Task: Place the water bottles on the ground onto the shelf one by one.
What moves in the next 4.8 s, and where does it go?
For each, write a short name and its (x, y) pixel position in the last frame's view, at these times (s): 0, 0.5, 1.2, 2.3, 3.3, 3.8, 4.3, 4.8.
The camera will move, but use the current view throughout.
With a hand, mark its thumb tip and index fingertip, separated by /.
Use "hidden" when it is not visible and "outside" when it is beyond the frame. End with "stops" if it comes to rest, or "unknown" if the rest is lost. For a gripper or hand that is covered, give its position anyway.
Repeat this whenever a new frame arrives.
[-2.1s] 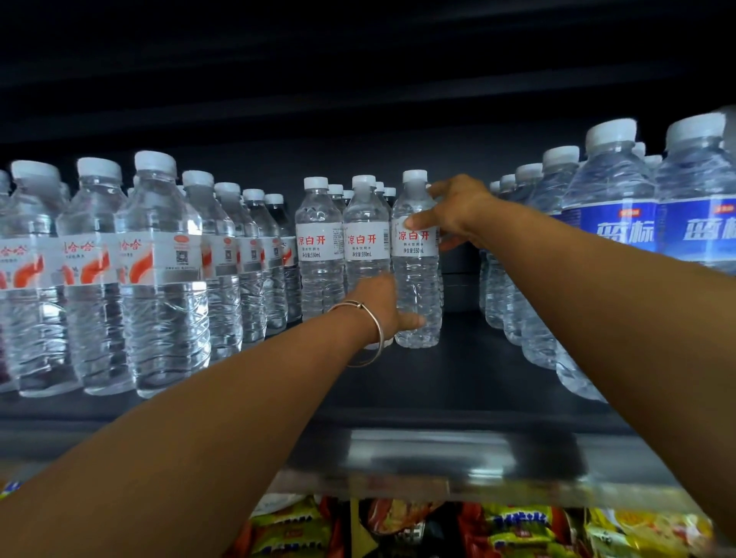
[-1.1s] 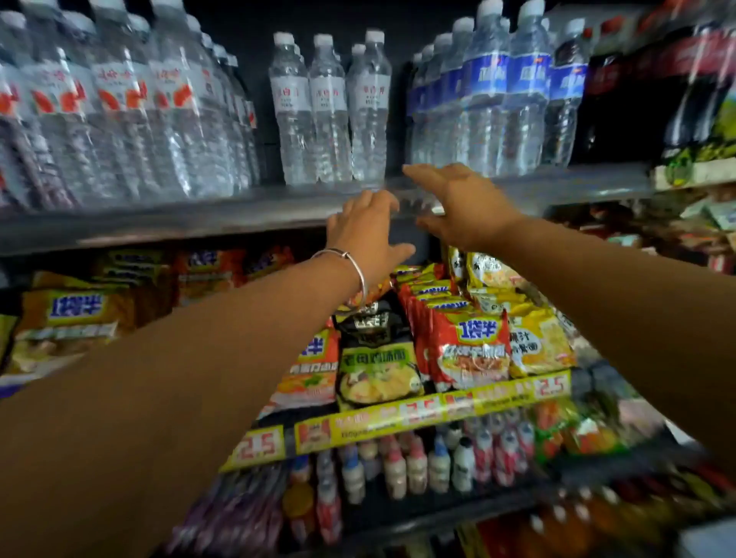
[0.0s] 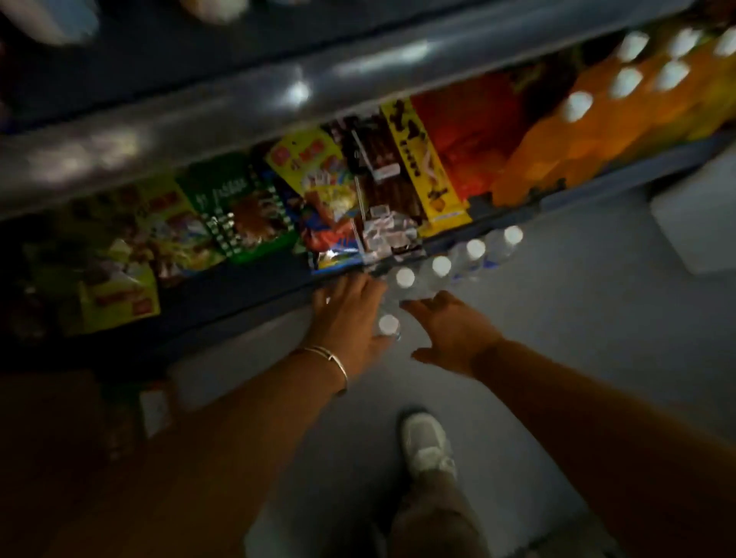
clear water bottle with white label: (389, 330) (382, 331) (455, 196) hidden hidden hidden hidden hidden
left hand: (395, 329)/(389, 278) (387, 342)/(386, 294) (374, 295)/(370, 127) unknown
right hand: (409, 347)/(400, 291) (377, 345)/(377, 304) (432, 223)/(402, 61) unknown

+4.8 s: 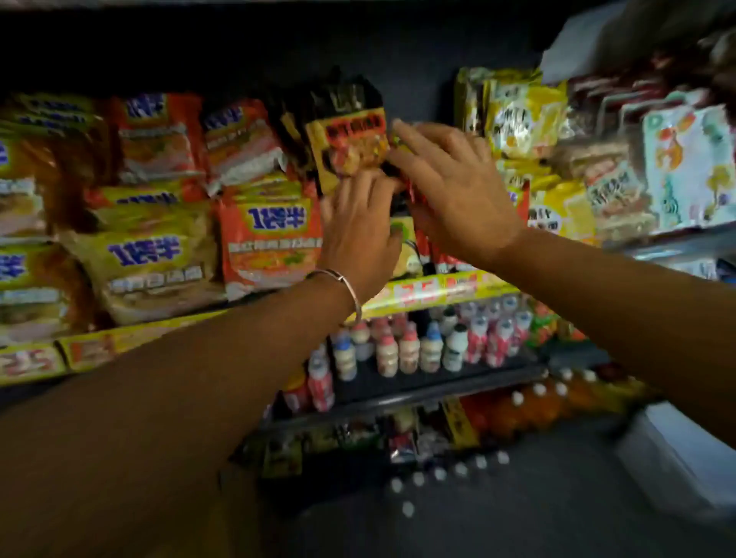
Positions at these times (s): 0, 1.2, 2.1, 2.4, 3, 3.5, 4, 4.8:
clear water bottle with white label: (407, 514) (404, 519) (432, 400) (462, 200) outside outside outside outside
left hand: (402, 235)/(397, 189) (400, 516)/(403, 490) (426, 426)/(425, 388) (448, 272)/(434, 211) outside outside outside outside
right hand: (417, 202)/(392, 153) (403, 531)/(398, 496) (418, 391)/(417, 355) (433, 146)/(445, 117) outside outside outside outside

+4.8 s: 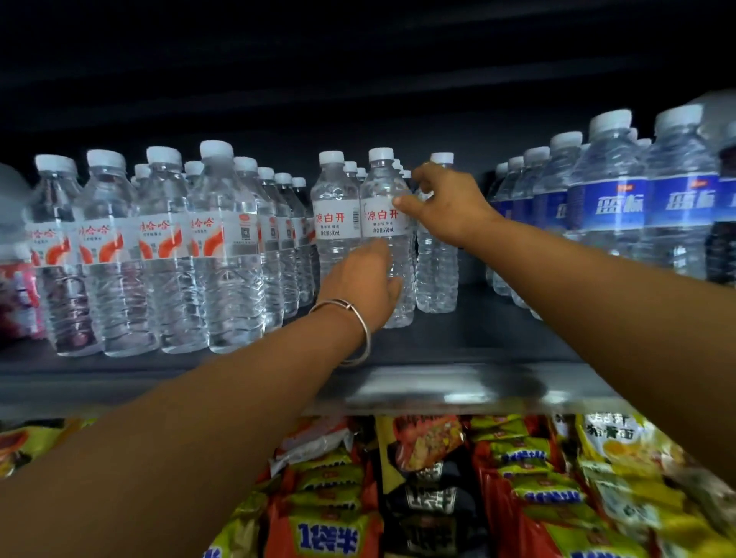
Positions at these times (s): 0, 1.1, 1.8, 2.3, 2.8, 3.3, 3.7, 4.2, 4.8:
clear water bottle with white label: outside outside outside outside outside outside (461, 291) (445, 222) (435, 239)
left hand: (400, 278)/(387, 265) outside outside outside outside outside (392, 417)/(381, 380) (432, 294)/(410, 291) (436, 299)/(412, 298)
right hand: (393, 194)/(411, 175) outside outside outside outside outside (426, 195)/(463, 207) (432, 170)/(446, 175) (418, 204)/(430, 193)

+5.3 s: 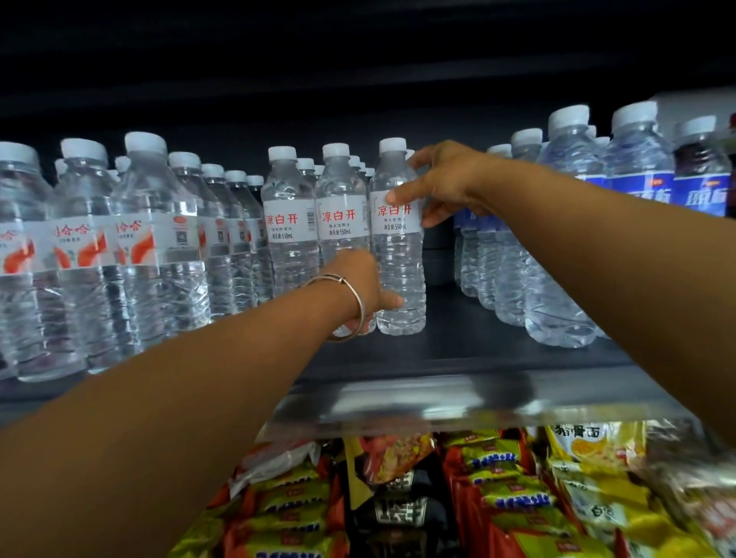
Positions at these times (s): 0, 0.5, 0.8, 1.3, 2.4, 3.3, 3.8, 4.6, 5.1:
clear water bottle with white label: outside outside outside outside outside outside outside (298, 230) (286, 250)
left hand: (409, 305)/(372, 304) (412, 323)/(400, 301) (480, 539)/(466, 465) outside outside outside outside (255, 305)/(254, 291) (271, 327)/(250, 316)
right hand: (386, 204)/(402, 175) (426, 251)/(430, 210) (494, 526)/(473, 440) outside outside outside outside (257, 173)/(285, 168) (260, 203)/(274, 195)

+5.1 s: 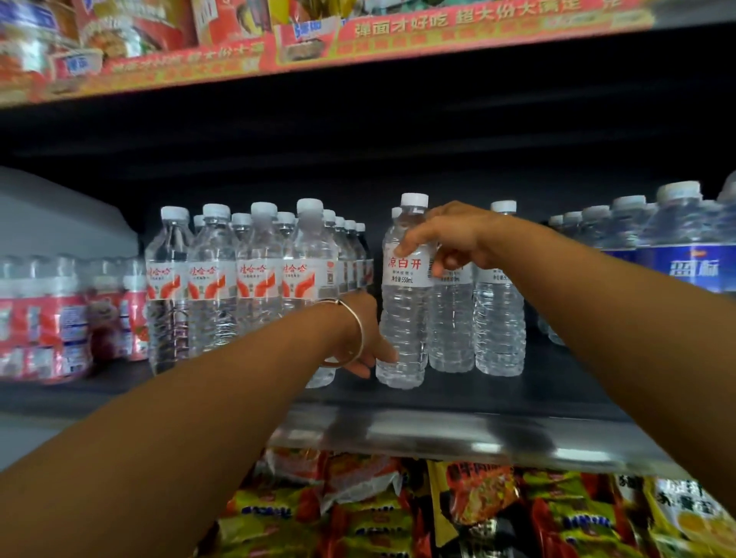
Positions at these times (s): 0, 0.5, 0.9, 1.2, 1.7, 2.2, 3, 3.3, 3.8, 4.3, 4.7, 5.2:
clear water bottle with white label: (406, 292) (393, 291) (393, 290) (389, 281) stops
clear water bottle with white label: outside outside outside outside outside outside outside outside outside outside (629, 520) (487, 267)
left hand: (394, 357)/(380, 346) (404, 353)/(379, 345) (412, 356)/(381, 358) (410, 353)/(376, 344) outside/(517, 500) outside outside outside outside outside (498, 506)/(510, 473) (440, 358)/(436, 346)
right hand: (398, 255)/(406, 248) (386, 252)/(403, 239) (390, 255)/(410, 231) (415, 293)/(434, 256) outside/(544, 499) outside outside outside outside outside (600, 384)/(622, 401) (475, 202)/(478, 212)

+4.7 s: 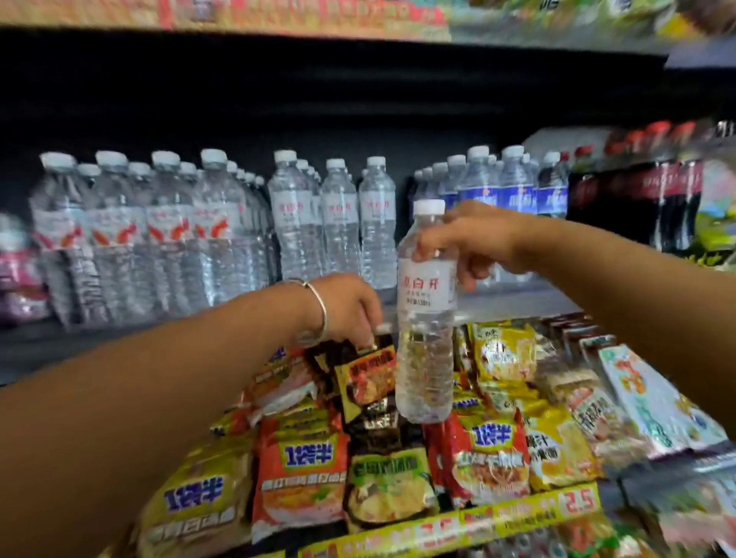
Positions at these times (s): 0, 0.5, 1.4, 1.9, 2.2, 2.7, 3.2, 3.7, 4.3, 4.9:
clear water bottle with white label: (425, 313) (359, 206) (342, 226) (345, 224) (345, 218) hidden hidden hidden hidden hidden
left hand: (374, 341)/(381, 326) (336, 270)/(332, 263) (341, 271)/(323, 275) (346, 269)/(327, 267) (380, 296)/(366, 284) (499, 544)/(485, 507) outside outside outside outside
right hand: (418, 256)/(430, 266) (352, 154)/(355, 163) (331, 187)/(336, 182) (351, 197)/(358, 181) (405, 264)/(398, 252) (536, 527)/(521, 503) outside outside outside outside

